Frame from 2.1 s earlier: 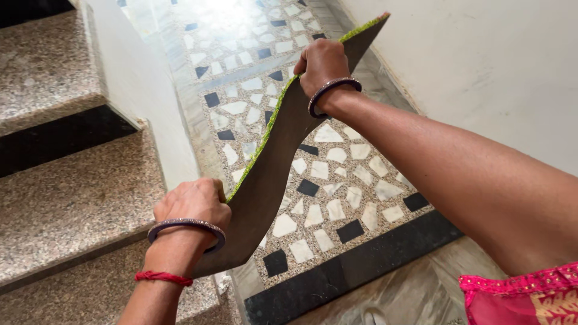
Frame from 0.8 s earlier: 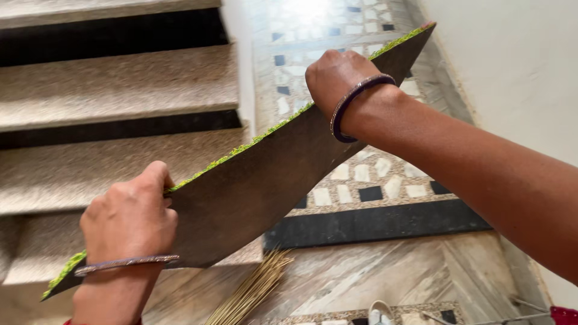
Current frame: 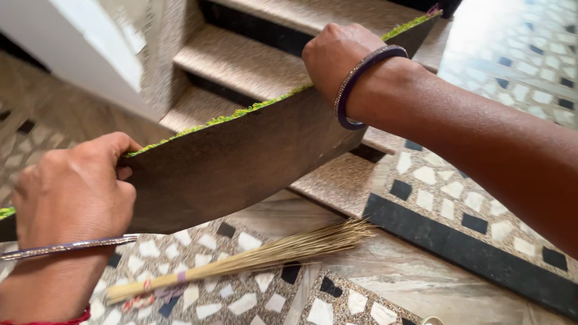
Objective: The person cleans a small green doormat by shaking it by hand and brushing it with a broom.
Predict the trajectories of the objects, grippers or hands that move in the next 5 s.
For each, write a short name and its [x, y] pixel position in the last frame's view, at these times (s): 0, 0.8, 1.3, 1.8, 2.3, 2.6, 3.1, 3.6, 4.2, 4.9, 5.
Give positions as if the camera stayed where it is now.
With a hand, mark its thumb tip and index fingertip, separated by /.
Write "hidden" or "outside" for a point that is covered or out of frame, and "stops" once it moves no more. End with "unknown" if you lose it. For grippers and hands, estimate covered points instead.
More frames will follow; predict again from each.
green doormat: [230, 162] [118, 287] outside outside outside outside stops
left hand: [116, 170]/[135, 150] outside outside outside outside outside outside outside [211, 303]/[184, 300] [224, 262]/[205, 253] [225, 264]/[207, 251]
right hand: [338, 78]/[336, 75] [108, 188]/[105, 184] outside outside outside outside outside outside [210, 266]/[195, 256] [242, 253]/[226, 230] [242, 254]/[225, 231]

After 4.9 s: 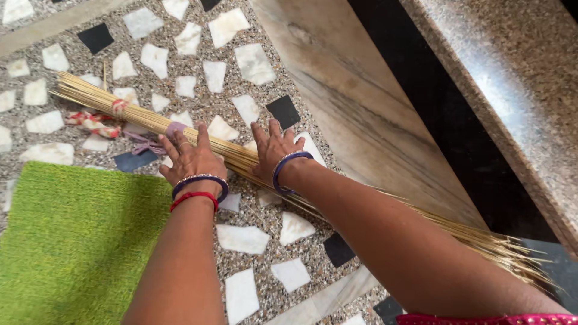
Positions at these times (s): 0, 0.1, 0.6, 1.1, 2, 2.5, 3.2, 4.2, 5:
straw broom: [262, 172] [262, 172] [251, 162] [120, 26] hidden hidden hidden hidden hidden
left hand: [217, 162]/[200, 126] [216, 166]/[205, 125] [205, 156]/[214, 124] outside unknown
right hand: [252, 174]/[255, 123] [251, 175]/[252, 122] [249, 170]/[250, 144] [160, 104]/[168, 46] unknown

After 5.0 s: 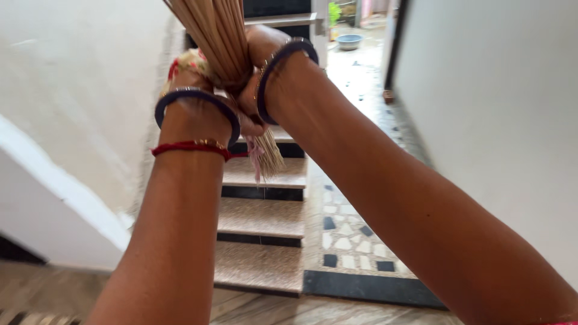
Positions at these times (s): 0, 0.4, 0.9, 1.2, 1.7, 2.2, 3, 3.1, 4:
straw broom: [239, 99] [326, 89] [362, 104] [361, 106] [356, 133] [358, 149] [385, 181] [389, 192] [433, 224]
left hand: [239, 51]/[239, 63] [328, 52]/[327, 65] [350, 68]/[371, 81] [345, 78]/[374, 84] [350, 113]/[372, 115] [337, 130]/[369, 130] [398, 164]/[401, 170] [405, 176]/[407, 182] [432, 213]/[438, 218]
right hand: [229, 45]/[202, 58] [324, 41]/[306, 48] [368, 75]/[359, 76] [366, 84]/[358, 87] [368, 116]/[357, 119] [367, 137]/[358, 139] [401, 166]/[394, 165] [406, 177]/[400, 175] [454, 217]/[445, 215]

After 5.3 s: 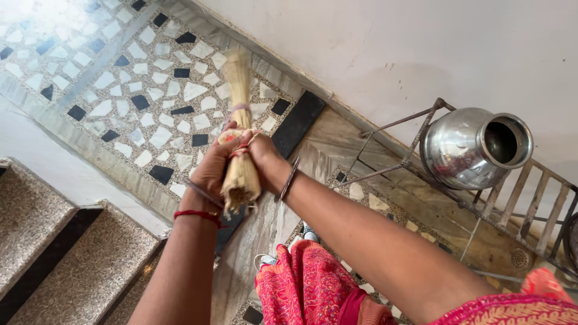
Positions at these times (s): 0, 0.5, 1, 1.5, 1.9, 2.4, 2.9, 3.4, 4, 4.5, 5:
straw broom: [241, 122] [259, 162] [263, 146] [273, 148] [284, 130] [283, 134] [240, 135] [243, 165] [244, 180] [230, 138] [256, 184]
left hand: [245, 136]/[243, 128] [256, 167]/[263, 170] [255, 159]/[255, 149] [278, 156]/[267, 149] [304, 145]/[288, 137] [293, 151]/[285, 154] [265, 155]/[254, 148] [259, 177]/[253, 175] [245, 194]/[249, 193] [243, 165]/[249, 164] [251, 195]/[262, 200]
right hand: [241, 136]/[230, 138] [238, 171]/[226, 185] [246, 151]/[237, 156] [266, 157]/[262, 163] [290, 146]/[289, 153] [283, 156]/[276, 163] [251, 158]/[238, 165] [245, 184]/[235, 195] [233, 199]/[223, 209] [237, 165]/[226, 175] [243, 202]/[234, 212]

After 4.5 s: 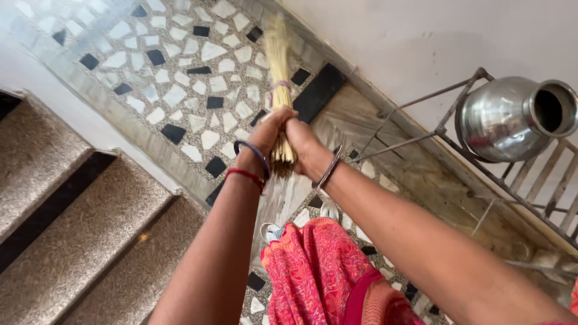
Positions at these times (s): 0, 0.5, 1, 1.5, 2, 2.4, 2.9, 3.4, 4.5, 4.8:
straw broom: [281, 90] [293, 146] [312, 141] [271, 161] [254, 200] [204, 200] [247, 184] [228, 192] [202, 208] [224, 211]
left hand: [293, 118]/[295, 121] [285, 157]/[294, 163] [311, 164]/[299, 160] [269, 165]/[263, 172] [238, 217]/[246, 220] [208, 225]/[198, 214] [231, 204]/[234, 189] [211, 249]/[209, 220] [197, 252]/[193, 228] [202, 258]/[205, 232]
right hand: [282, 120]/[268, 130] [280, 161]/[269, 170] [300, 172]/[288, 175] [258, 174]/[244, 182] [227, 221]/[214, 223] [194, 234]/[180, 243] [220, 214]/[208, 216] [214, 249]/[213, 237] [194, 252]/[180, 253] [204, 256]/[196, 249]

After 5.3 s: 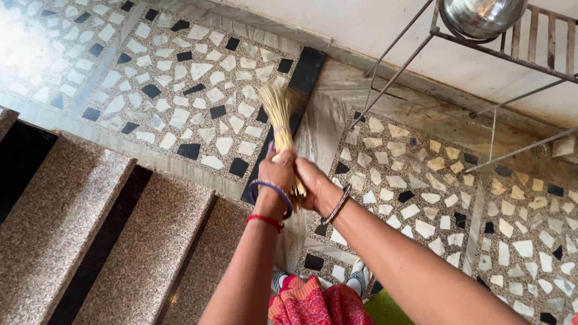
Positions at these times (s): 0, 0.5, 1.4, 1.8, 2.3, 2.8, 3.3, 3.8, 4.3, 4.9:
straw broom: [283, 133] [268, 149] [255, 155] [283, 122] [258, 138] [294, 163] [280, 108] [277, 144] [307, 125] [310, 116]
left hand: [288, 151]/[280, 151] [251, 161]/[251, 165] [268, 178]/[256, 177] [281, 162]/[267, 156] [287, 177]/[262, 169] [293, 180]/[276, 178] [289, 159]/[273, 151] [292, 185]/[273, 178] [301, 157]/[294, 158] [318, 163]/[305, 147]
right hand: [283, 153]/[271, 163] [248, 168]/[238, 172] [269, 181]/[260, 194] [283, 169]/[274, 161] [285, 175]/[274, 176] [295, 181]/[281, 194] [288, 165]/[281, 152] [293, 185]/[284, 191] [296, 166]/[290, 168] [316, 170]/[309, 164]

